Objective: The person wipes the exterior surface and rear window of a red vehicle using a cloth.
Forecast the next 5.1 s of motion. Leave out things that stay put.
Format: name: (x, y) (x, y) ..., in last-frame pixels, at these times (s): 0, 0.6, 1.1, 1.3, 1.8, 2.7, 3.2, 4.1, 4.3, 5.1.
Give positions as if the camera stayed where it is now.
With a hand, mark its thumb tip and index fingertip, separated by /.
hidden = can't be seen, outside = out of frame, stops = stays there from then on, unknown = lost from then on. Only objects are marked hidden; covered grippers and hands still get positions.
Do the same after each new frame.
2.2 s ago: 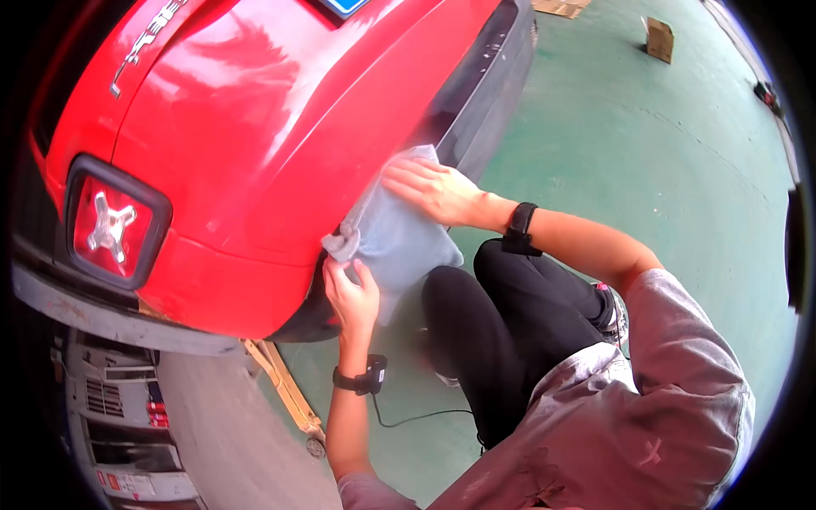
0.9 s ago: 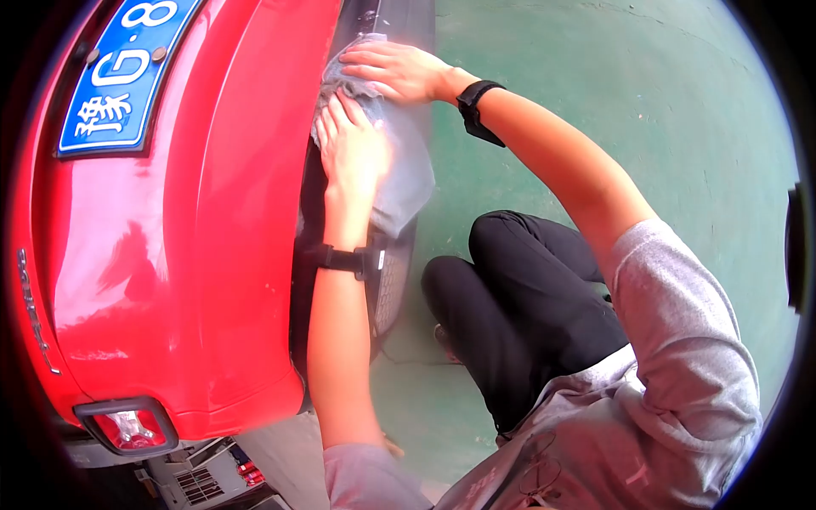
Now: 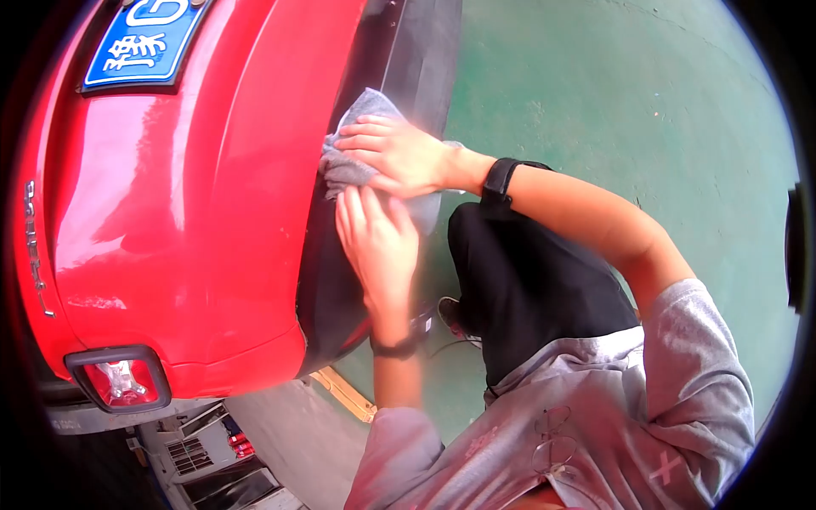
gray-blue microfiber cloth: (363, 159) (365, 158) (365, 158) (361, 157) (329, 234) (284, 486) (480, 368) (367, 128) (391, 108) outside
left hand: (396, 197)/(364, 178) (385, 187)/(355, 177) (386, 189)/(355, 172) (391, 199)/(350, 173) (403, 282)/(339, 255) (390, 492)/outside (494, 391)/(482, 391) (394, 178)/(368, 156) (393, 138)/(369, 116) (395, 31)/(382, 31)
right hand: (373, 172)/(347, 146) (374, 175)/(349, 147) (374, 172)/(351, 144) (371, 174)/(349, 145) (368, 253)/(313, 227) (386, 461)/(294, 461) (479, 305)/(446, 226) (370, 89)/(353, 73) (370, 57)/(355, 49) outside

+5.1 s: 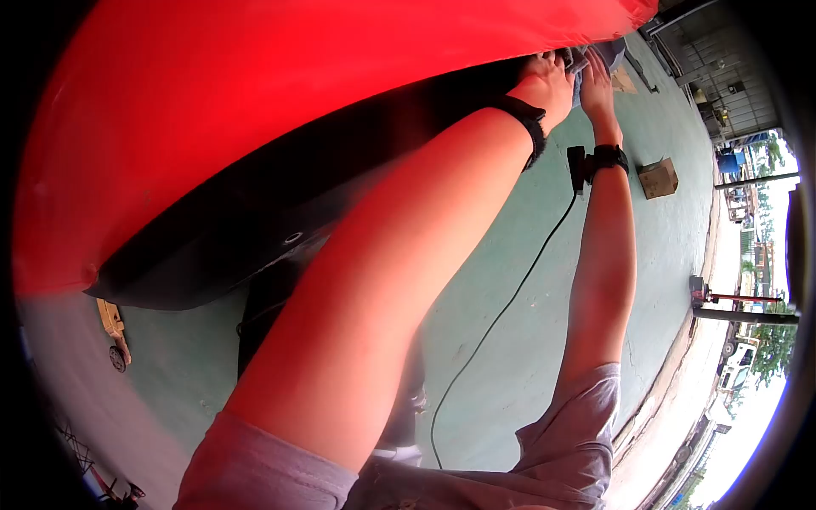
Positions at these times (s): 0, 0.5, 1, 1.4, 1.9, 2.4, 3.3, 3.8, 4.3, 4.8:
gray-blue microfiber cloth: (583, 61) (577, 63) (487, 27) (463, 45) (524, 88) (526, 122) (406, 172) (339, 160) (329, 219) (427, 211)
left hand: (566, 83)/(552, 64) (551, 95)/(549, 77) (442, 94)/(430, 68) (434, 130)/(427, 82) (493, 148)/(494, 129) (510, 165)/(518, 139) (376, 237)/(382, 188) (317, 210)/(316, 173) (299, 240)/(303, 209) (400, 263)/(410, 256)
right hand: (583, 61)/(582, 46) (588, 66)/(588, 55) (503, 30)/(496, 5) (439, 79)/(451, 40) (526, 106)/(532, 76) (527, 93)/(572, 84) (398, 161)/(446, 101) (355, 136)/(354, 80) (350, 142)/(330, 105) (453, 179)/(438, 164)

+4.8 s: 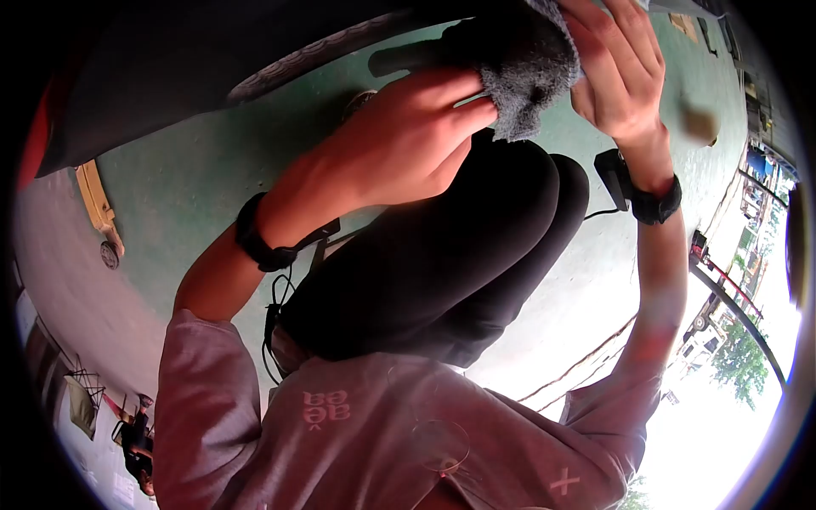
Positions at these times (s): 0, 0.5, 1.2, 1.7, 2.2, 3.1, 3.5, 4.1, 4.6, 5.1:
gray-blue microfiber cloth: (516, 64) (546, 146) (454, 459) (398, 362) (416, 297) outside (353, 25) (341, 85) (316, 82) (380, 67)
left hand: (458, 126)/(474, 119) (483, 191)/(499, 174) unknown
right hand: (561, 35)/(552, 7) (587, 147)/(587, 122) (567, 335)/(639, 329) (503, 275)/(513, 256) (556, 212)/(575, 187) outside (384, 3)/(476, 6) (273, 113)/(335, 56) (274, 127)/(315, 62) (319, 115)/(384, 48)

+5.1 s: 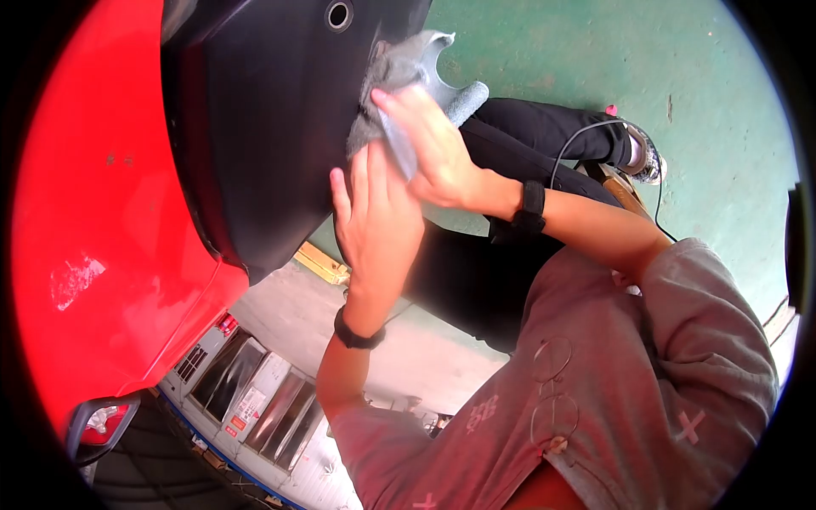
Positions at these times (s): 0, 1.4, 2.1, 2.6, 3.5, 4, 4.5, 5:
gray-blue microfiber cloth: (405, 92) (541, 96) (557, 249) hidden hidden (90, 410) (98, 400) (113, 389)
left hand: (401, 187)/(383, 151) (498, 250)/(507, 223) (413, 346)/(388, 352) unknown
right hand: (399, 154)/(375, 98) (554, 82)/(591, 22) (606, 132)/(739, 71) unknown

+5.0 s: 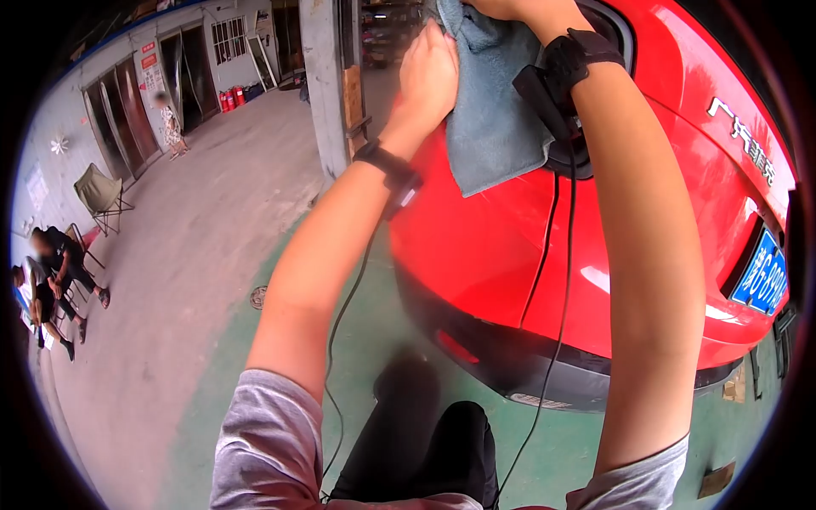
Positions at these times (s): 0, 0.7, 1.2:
gray-blue microfiber cloth: (491, 102) (470, 131) (508, 101)
left hand: (449, 38)/(432, 23) (443, 126)/(432, 97) (481, 32)/outside
right hand: outside (444, 56)/(419, 33) (522, 47)/(506, 4)

